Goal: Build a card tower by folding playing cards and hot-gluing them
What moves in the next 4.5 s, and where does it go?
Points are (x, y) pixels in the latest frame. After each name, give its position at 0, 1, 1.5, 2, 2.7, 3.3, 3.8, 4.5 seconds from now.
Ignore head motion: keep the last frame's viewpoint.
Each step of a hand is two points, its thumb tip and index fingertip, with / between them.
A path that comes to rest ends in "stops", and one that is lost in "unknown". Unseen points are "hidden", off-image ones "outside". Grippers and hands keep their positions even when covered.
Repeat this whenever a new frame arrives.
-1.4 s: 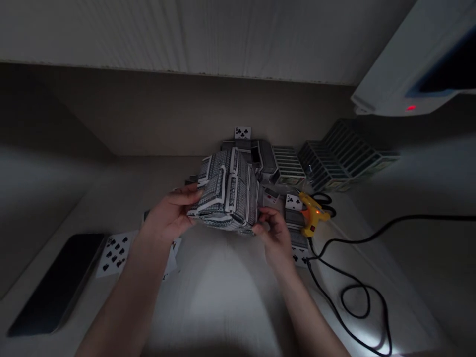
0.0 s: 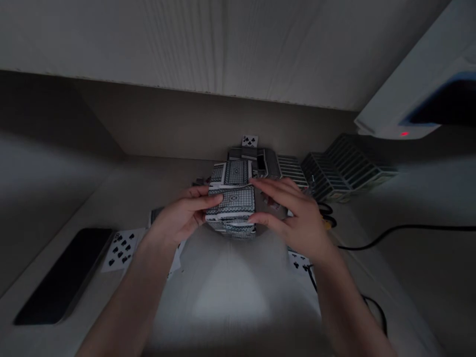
folded playing-card structure: (232, 196) (247, 201) (245, 198) (247, 200) (240, 202) (226, 193) (235, 198) (239, 206)
left hand: (227, 197)/(229, 190) (253, 223)/(245, 229) (253, 207)/(250, 205) (253, 211)/(250, 210) (245, 211)/(246, 206) (223, 193)/(230, 197) (235, 199)/(238, 212) (239, 210)/(244, 212)
right hand: (247, 219)/(247, 184) (267, 216)/(275, 208) (271, 202)/(267, 215) (270, 216)/(271, 214) (257, 234)/(264, 216) (243, 200)/(251, 206) (247, 214)/(245, 202) (246, 238)/(247, 210)

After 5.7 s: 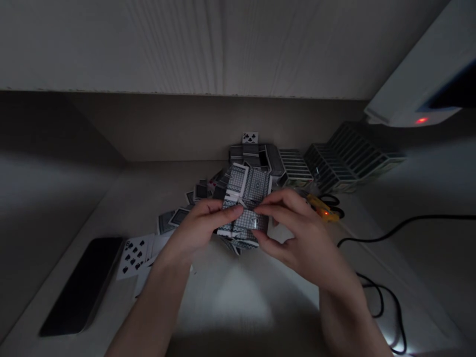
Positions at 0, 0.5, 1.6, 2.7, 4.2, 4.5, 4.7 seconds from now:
folded playing-card structure: (245, 206) (237, 201) (232, 199) (232, 201) (222, 203) stops
yellow hot glue gun: (323, 209) (323, 209) (323, 209) (323, 209) (349, 206) (334, 200) (314, 204)
left hand: (245, 206)/(240, 219) (241, 198)/(242, 204) (239, 218)/(237, 200) (238, 215)/(238, 198) (225, 207)/(222, 194) (223, 208)/(224, 197) (226, 210)/(226, 199)
right hand: (259, 228)/(253, 217) (248, 220)/(244, 200) (245, 217)/(248, 189) (244, 217)/(244, 199) (337, 210)/(358, 208) (318, 205)/(336, 191) (302, 220)/(323, 190)

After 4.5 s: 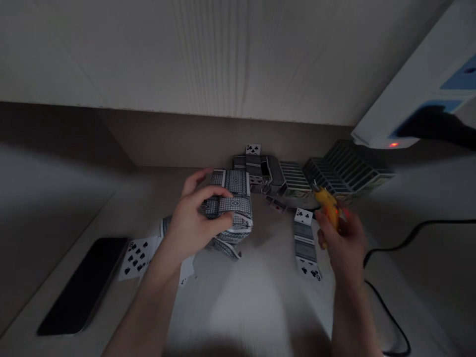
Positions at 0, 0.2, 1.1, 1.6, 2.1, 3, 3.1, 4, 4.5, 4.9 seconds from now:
yellow hot glue gun: (329, 208) (311, 210) (316, 208) (312, 208) (303, 204) (297, 203) (297, 204) (295, 199) stops
left hand: (229, 211)/(230, 201) (232, 213)/(232, 202) (237, 206)/(229, 205) (236, 206)/(230, 205) (235, 206)/(227, 205) (233, 206)/(226, 204) (234, 206)/(227, 203) (240, 224)/(246, 193) (242, 223)/(249, 197) (244, 223)/(249, 200)
right hand: (315, 213)/(331, 201) (300, 226)/(320, 199) (305, 222)/(316, 195) (306, 222)/(310, 197) (305, 217)/(300, 190) (296, 217)/(298, 190) (297, 218)/(298, 190) (291, 211)/(297, 186) (291, 209)/(298, 185) (296, 211)/(295, 183)

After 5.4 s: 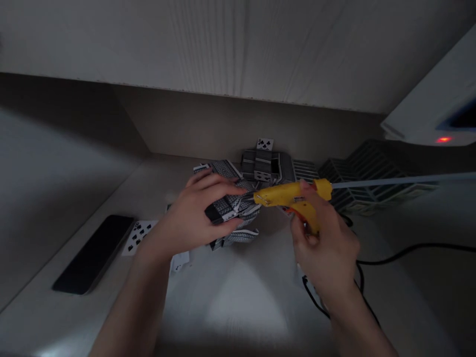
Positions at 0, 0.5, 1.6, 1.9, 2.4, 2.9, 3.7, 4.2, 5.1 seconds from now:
right hand: (301, 215)/(300, 183) (302, 217)/(304, 183) (281, 215)/(300, 187) (294, 217)/(302, 183) (299, 219)/(303, 184) (298, 219)/(301, 186) (299, 222)/(300, 190) (296, 221)/(295, 189) (304, 212)/(309, 182)

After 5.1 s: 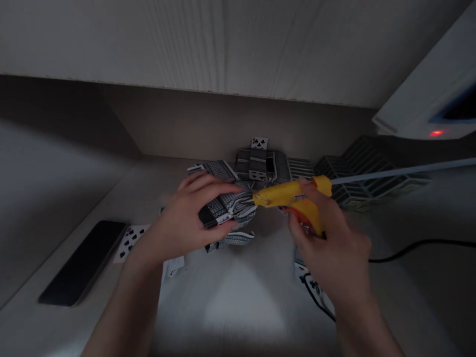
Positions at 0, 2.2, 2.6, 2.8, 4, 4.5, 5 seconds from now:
folded playing-card structure: (222, 203) hidden (238, 213) (239, 213) (238, 211) stops
yellow hot glue gun: (294, 195) (292, 202) (284, 202) (285, 202) (287, 200) (288, 198) (286, 196)
right hand: (298, 212)/(303, 181) (298, 218)/(296, 188) (292, 218)/(286, 187) (296, 219)/(287, 188) (304, 218)/(290, 191) (302, 214)/(291, 187) (291, 211)/(285, 180)

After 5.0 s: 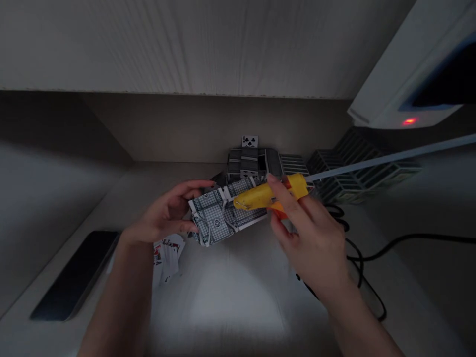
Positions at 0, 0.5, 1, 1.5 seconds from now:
yellow hot glue gun: (272, 195) (268, 204) (269, 200) (272, 197)
right hand: (280, 210)/(269, 180) (286, 217)/(260, 190) (289, 214)/(261, 188) (294, 214)/(265, 184)

